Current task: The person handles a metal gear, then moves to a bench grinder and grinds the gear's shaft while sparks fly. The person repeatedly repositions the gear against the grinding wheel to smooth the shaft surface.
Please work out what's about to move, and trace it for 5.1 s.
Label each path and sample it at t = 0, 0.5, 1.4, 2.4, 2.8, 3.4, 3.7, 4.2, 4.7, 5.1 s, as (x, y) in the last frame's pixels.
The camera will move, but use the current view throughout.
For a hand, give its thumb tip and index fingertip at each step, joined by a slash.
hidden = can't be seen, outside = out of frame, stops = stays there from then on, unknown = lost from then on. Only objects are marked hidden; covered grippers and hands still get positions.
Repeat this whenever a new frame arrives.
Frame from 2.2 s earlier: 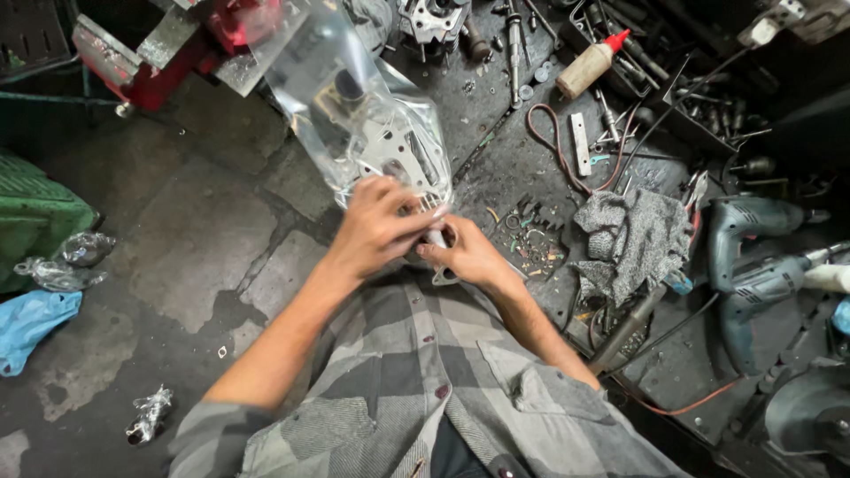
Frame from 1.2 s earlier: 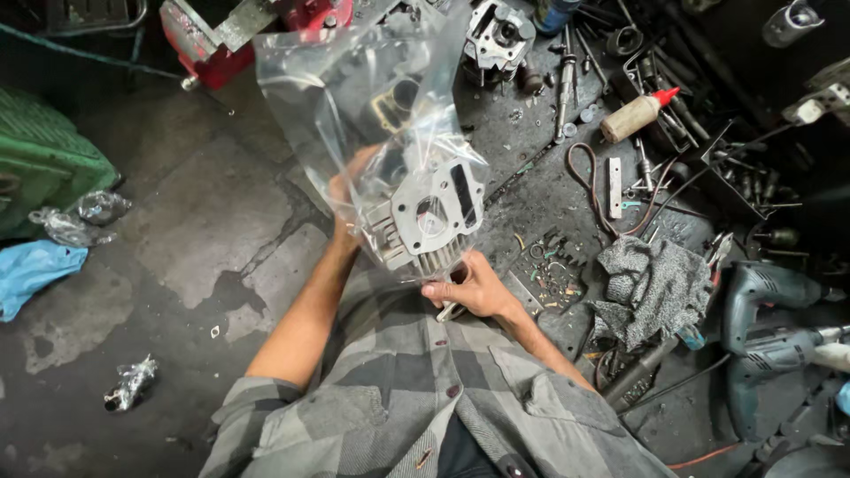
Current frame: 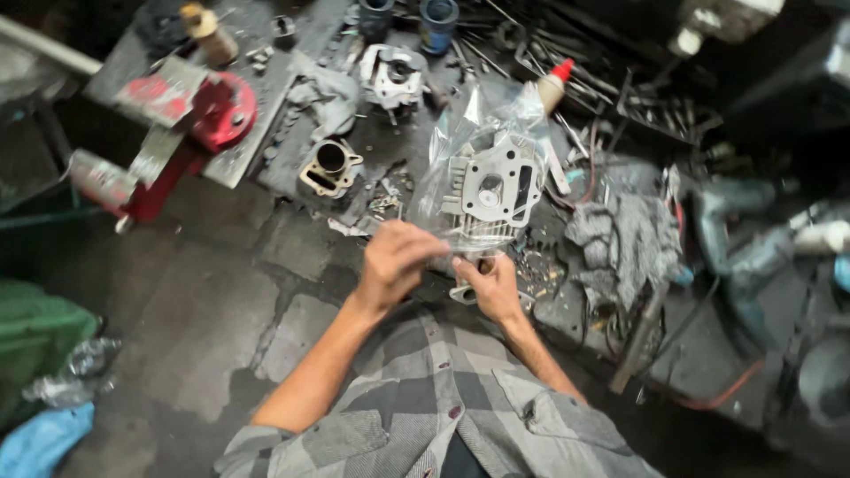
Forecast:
silver finned cylinder head with intake pipe: (491, 194) (536, 189) (523, 185) (480, 209) stops
clear plastic bag: (478, 170) (528, 193) (520, 180) (485, 222) stops
left hand: (439, 268)/(456, 261) (461, 290)/(468, 282) (484, 245)/(499, 225) (481, 294)/(484, 294) (545, 411)/(549, 411) outside outside outside outside/(783, 471) outside
right hand: (461, 264)/(462, 261) (486, 253)/(491, 242) (480, 241)/(484, 230) (568, 376)/(557, 369) (551, 462)/(538, 446) outside outside (764, 439)/(765, 428) (749, 441)/(743, 440) (781, 443)/(780, 426)

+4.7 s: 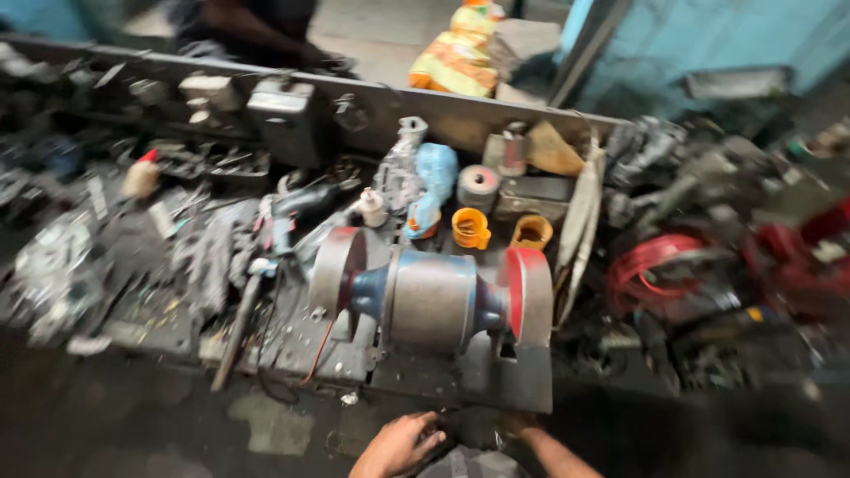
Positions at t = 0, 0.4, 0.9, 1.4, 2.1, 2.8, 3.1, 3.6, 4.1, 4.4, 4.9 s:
silver finned cylinder head with intake pipe: (56, 268) (56, 268) (56, 268) (56, 268) (56, 268) (56, 268) (56, 268) (56, 268) (56, 268) (45, 253) (45, 252)
left hand: (442, 436)/(438, 423) (460, 459)/(455, 444) outside outside outside outside outside (10, 397)/(21, 389) (33, 283)/(73, 289) (72, 275)/(85, 282) (81, 284)/(100, 296)
right hand: (482, 420)/(490, 424) (481, 404)/(489, 389) (497, 392)/(503, 373) (499, 392)/(508, 381) outside outside outside outside (97, 289)/(117, 274) (60, 295)/(70, 288) (46, 325)/(69, 282)

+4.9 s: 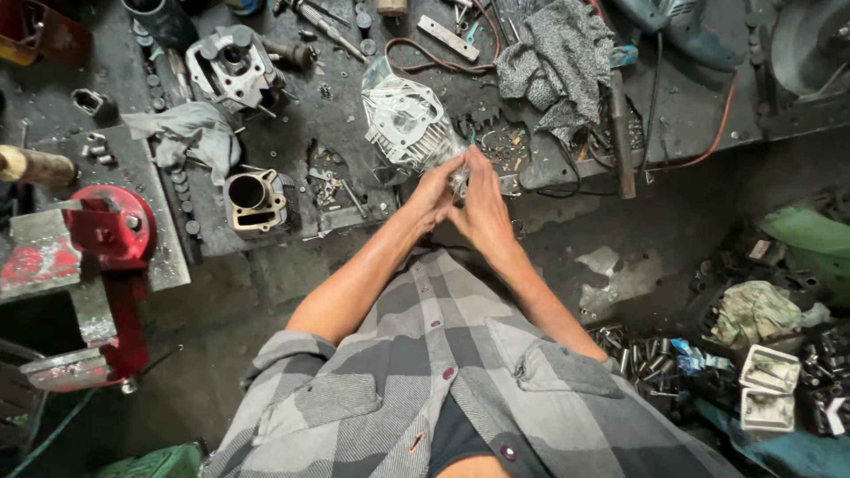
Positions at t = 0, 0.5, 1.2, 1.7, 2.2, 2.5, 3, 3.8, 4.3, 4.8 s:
silver finned cylinder head with intake pipe: (406, 123) (400, 123) (407, 146) (414, 144) (414, 140) (394, 218) (363, 331) outside (378, 471) (376, 470)
clear plastic bag: (409, 126) (400, 127) (404, 140) (409, 139) (412, 138) (389, 220) (362, 332) outside (379, 471) (377, 469)
left hand: (466, 147)/(479, 154) (450, 171)/(459, 175) (420, 198)/(426, 216) (382, 197)/(383, 175) (351, 243)/(354, 234) (314, 302)/(316, 277) (368, 456)/(357, 445) outside outside outside
right hand: (442, 205)/(467, 148) (426, 183)/(436, 155) (465, 199)/(453, 200) (497, 161)/(486, 154) (434, 209)/(435, 204) (446, 209)/(433, 207) (372, 333)/(368, 338) outside outside outside

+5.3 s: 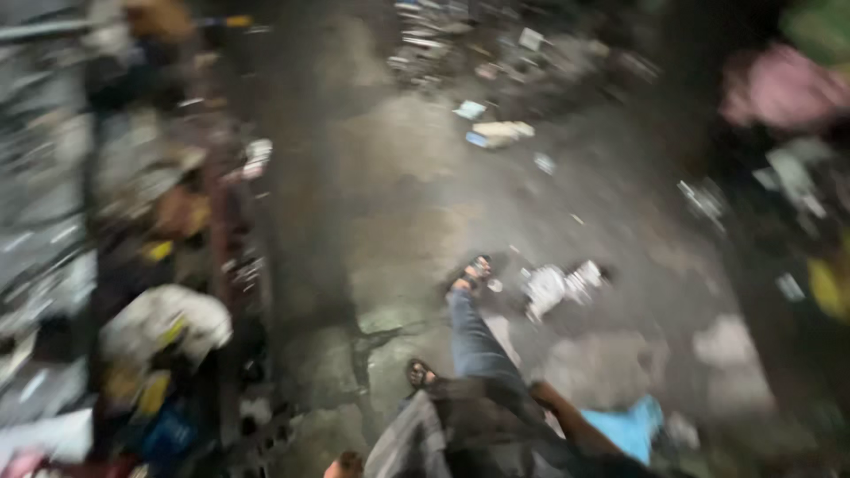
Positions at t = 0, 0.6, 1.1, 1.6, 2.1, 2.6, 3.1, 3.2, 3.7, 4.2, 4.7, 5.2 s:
engine cylinder block with round bore: (3, 343) (3, 343) (3, 343) (3, 343) (48, 338) outside outside stops
gray knitted rag: outside outside outside outside outside outside outside outside outside (62, 191) (35, 148) outside
left hand: (385, 425)/(376, 424) (341, 343)/(351, 353) (266, 294)/(249, 311) (98, 308)/(35, 337) (117, 331)/(74, 342) outside outside outside outside outside outside outside
right hand: (516, 372)/(511, 378) (444, 250)/(446, 261) (323, 170)/(324, 185) (143, 211)/(161, 224) (99, 204)/(114, 216) (4, 126)/(13, 152) outside outside outside outside outside unknown

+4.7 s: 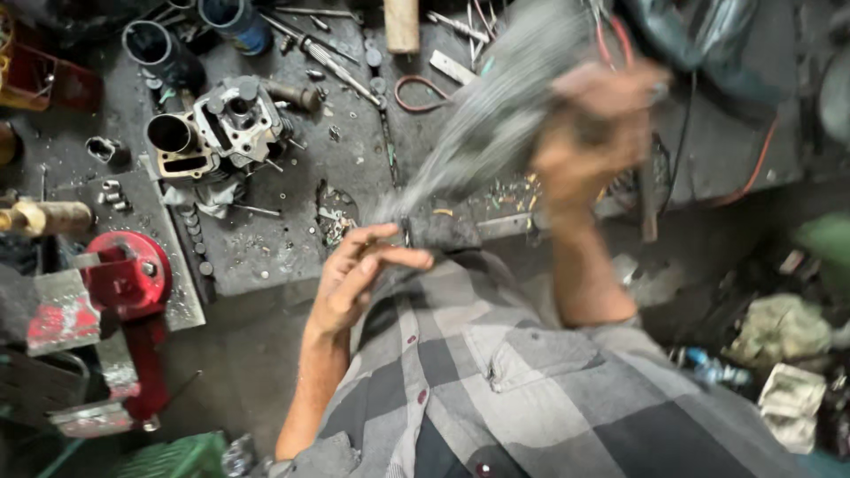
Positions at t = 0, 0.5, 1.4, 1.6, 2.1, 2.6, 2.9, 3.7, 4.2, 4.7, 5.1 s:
gray knitted rag: (511, 106) (731, 29) stops
squeeze bottle with red cap: (401, 23) (401, 23) (201, 204) (15, 155) (20, 118) (32, 124) stops
left hand: (370, 261)/(389, 234) (309, 252)/(326, 242) (192, 215)/(140, 191) (13, 139)/outside (25, 73)/outside (192, 161)/(162, 153) (226, 166)/(212, 161) (221, 172)/(212, 169) (231, 183)/(223, 182) (262, 192)/(256, 187) (274, 183)/(266, 176)

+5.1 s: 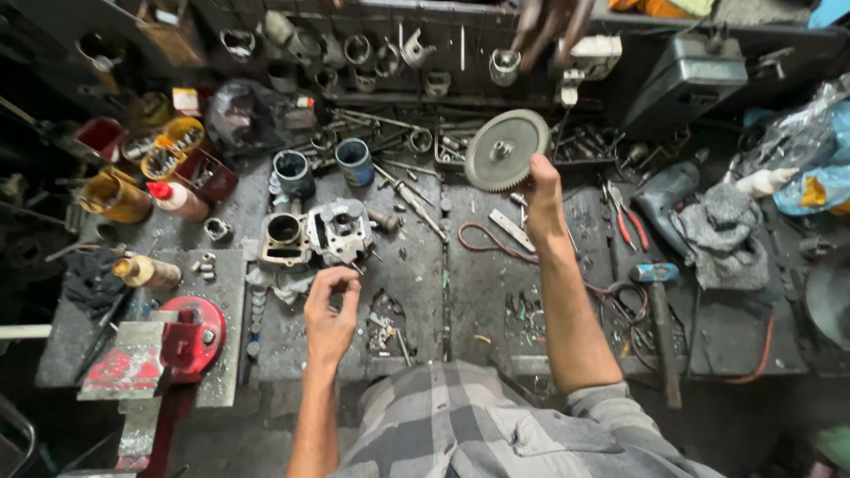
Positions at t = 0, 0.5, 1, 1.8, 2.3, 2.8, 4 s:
large metal gear with shaft: (506, 150) (492, 238) (510, 264) (484, 306) (484, 304) (482, 300) (482, 330)
left hand: (355, 282)/(352, 275) (420, 282)/(415, 263) (479, 306)/(468, 260) (457, 318)/(463, 293) (464, 315)/(463, 294) (470, 313)/(463, 295) (443, 318)/(452, 294)
right hand: (538, 155)/(513, 153) (554, 238)/(503, 210) (575, 251)/(484, 262) (525, 338)/(481, 277) (509, 348)/(489, 300) (496, 355)/(485, 289) (518, 354)/(492, 315)

